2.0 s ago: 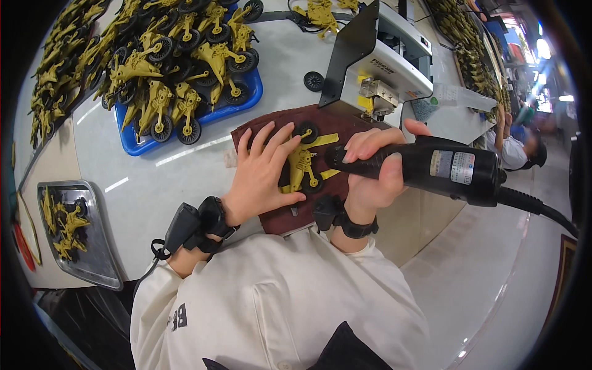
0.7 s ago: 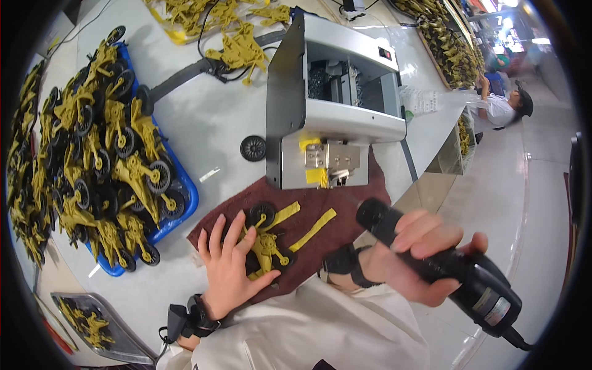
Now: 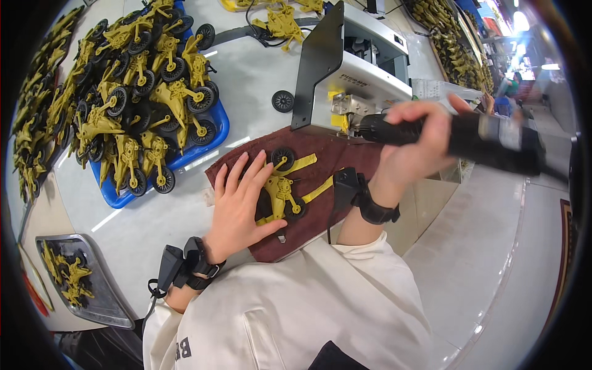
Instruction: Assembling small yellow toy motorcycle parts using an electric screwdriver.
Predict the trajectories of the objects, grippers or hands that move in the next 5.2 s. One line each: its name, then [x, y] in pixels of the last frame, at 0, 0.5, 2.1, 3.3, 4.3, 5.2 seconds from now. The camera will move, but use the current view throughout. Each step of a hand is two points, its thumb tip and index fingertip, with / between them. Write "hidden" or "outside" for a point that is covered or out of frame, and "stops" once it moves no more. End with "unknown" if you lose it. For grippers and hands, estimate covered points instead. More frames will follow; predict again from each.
black electric screwdriver: [458, 139] [404, 189] [360, 188] [388, 246] [384, 234] [389, 226]
left hand: [280, 221]/[272, 166] [279, 219]/[270, 162] [281, 213]/[273, 163] [279, 214]/[274, 164] [280, 213]/[274, 163] [293, 214]/[299, 189]
right hand: [436, 105]/[453, 94] [380, 176]/[398, 122] [302, 192]/[332, 133] [365, 246]/[391, 195] [363, 233]/[384, 187] [355, 217]/[378, 184]

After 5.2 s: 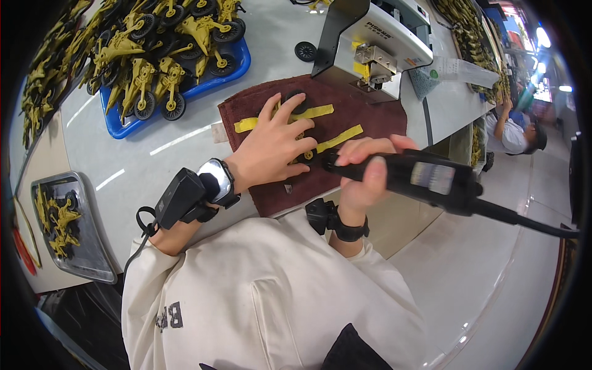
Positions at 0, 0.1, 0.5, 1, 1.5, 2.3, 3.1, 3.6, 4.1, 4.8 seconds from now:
black electric screwdriver: [407, 176] [400, 172] [428, 196] [416, 180] [438, 195] [415, 176] [412, 168] [408, 155] [413, 163] [412, 163]
left hand: [302, 167]/[312, 139] [304, 166]/[308, 141] [306, 166]/[310, 139] [305, 166]/[310, 139] [306, 164]/[310, 137] [304, 163]/[310, 138] [412, 196]/[454, 138] [419, 196]/[436, 141] [433, 204]/[446, 137] [441, 205]/[456, 142]
right hand: [373, 159]/[396, 131] [364, 157]/[390, 129] [429, 195]/[438, 150] [402, 168]/[413, 137] [449, 197]/[465, 152] [400, 167]/[417, 130] unknown

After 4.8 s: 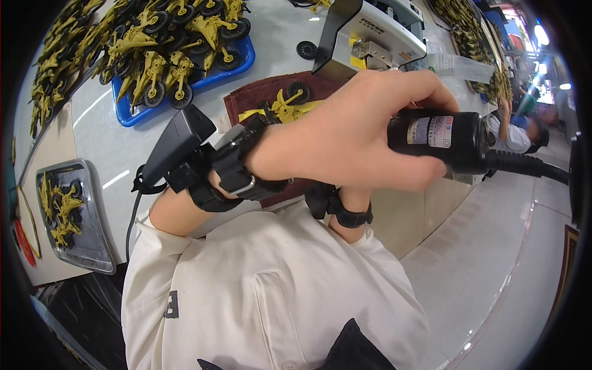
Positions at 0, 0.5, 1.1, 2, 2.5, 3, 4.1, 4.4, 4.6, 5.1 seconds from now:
black electric screwdriver: [407, 139] [413, 130] [395, 140] [411, 164] [376, 151] [415, 165] [446, 183] [475, 115] [471, 77] [462, 81]
yellow toy motorcycle: [286, 111] [286, 111] [296, 122] [295, 124] [297, 127] [288, 128] [46, 186] stops
yellow toy motorcycle: hidden hidden hidden hidden hidden hidden [138, 28] [310, 127] [316, 127] [310, 129]
left hand: [437, 174]/[446, 115] [427, 153]/[435, 107] [298, 132]/[304, 91] [290, 159]/[294, 102] [290, 160]/[295, 106] [281, 165]/[280, 103] [123, 41]/[125, 15] [284, 136]/[314, 120] [297, 159]/[309, 121] [299, 165]/[305, 106]
right hand: [360, 130]/[395, 100] [357, 124]/[392, 96] [331, 130]/[361, 99] [399, 179]/[423, 109] [320, 158]/[362, 105] [412, 163]/[414, 115] [428, 158]/[462, 153] [466, 89]/[493, 96] [443, 44]/[475, 56] [426, 46]/[473, 67]

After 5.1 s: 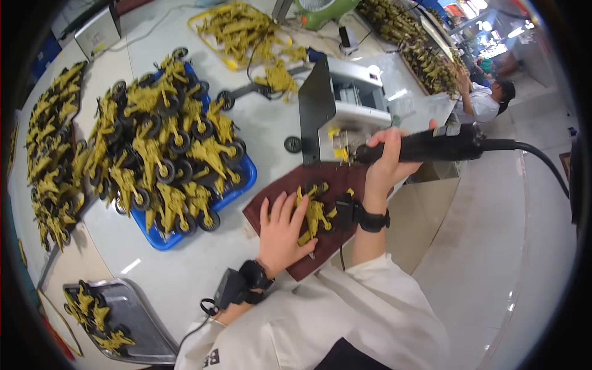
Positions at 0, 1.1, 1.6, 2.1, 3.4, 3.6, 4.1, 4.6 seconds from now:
black electric screwdriver: [424, 146] [392, 222] [385, 212] [438, 166] [367, 235] [436, 186] [431, 183] [396, 183]
yellow toy motorcycle: [315, 212] [304, 211] stops
left hand: [314, 240]/[307, 196] [305, 239]/[296, 198] [306, 239]/[297, 198] [308, 240]/[297, 199] [307, 238]/[298, 198] [308, 240]/[300, 200] [306, 238]/[292, 197] [306, 239]/[292, 197]
right hand: [392, 131]/[431, 123] [361, 218]/[394, 185] [347, 209]/[372, 186] [405, 145]/[435, 128] [321, 231]/[348, 206] [400, 163]/[435, 143] [397, 162]/[434, 143] [362, 181]/[386, 148]

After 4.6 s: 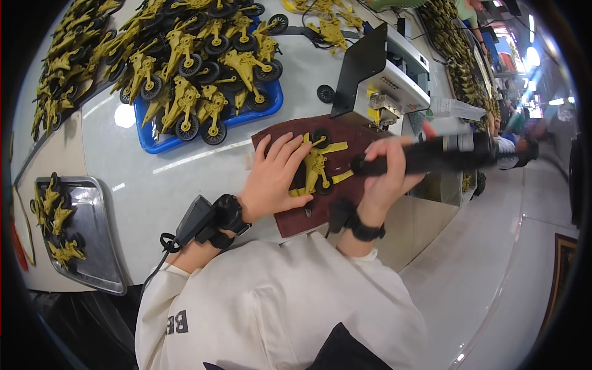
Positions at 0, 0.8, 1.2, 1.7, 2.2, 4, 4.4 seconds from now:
black electric screwdriver: [427, 156] [405, 157] [397, 153] [454, 127] [405, 152] [411, 128] [403, 119]
right hand: [396, 140]/[425, 121] [364, 138]/[396, 123] [351, 140]/[381, 125] [431, 102]/[461, 100] [358, 132]/[400, 107] [373, 110]/[406, 95] [365, 105]/[394, 91]

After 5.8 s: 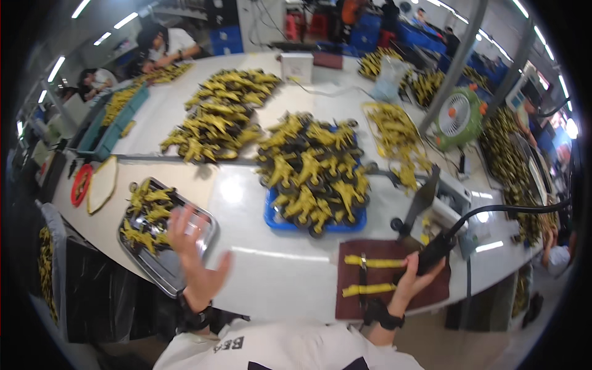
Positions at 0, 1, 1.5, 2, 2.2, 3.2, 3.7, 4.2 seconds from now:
black electric screwdriver: [428, 257] hidden hidden [480, 343] [496, 261] [475, 228] [441, 262] [438, 262]
yellow toy motorcycle: hidden [318, 166] [374, 276] [378, 279] [378, 279] [376, 272] stops
left hand: [230, 252]/[209, 220] [320, 177]/[327, 154] [365, 303]/[382, 272] [371, 304]/[381, 265] [369, 302]/[380, 266] [368, 294]/[378, 259] stops

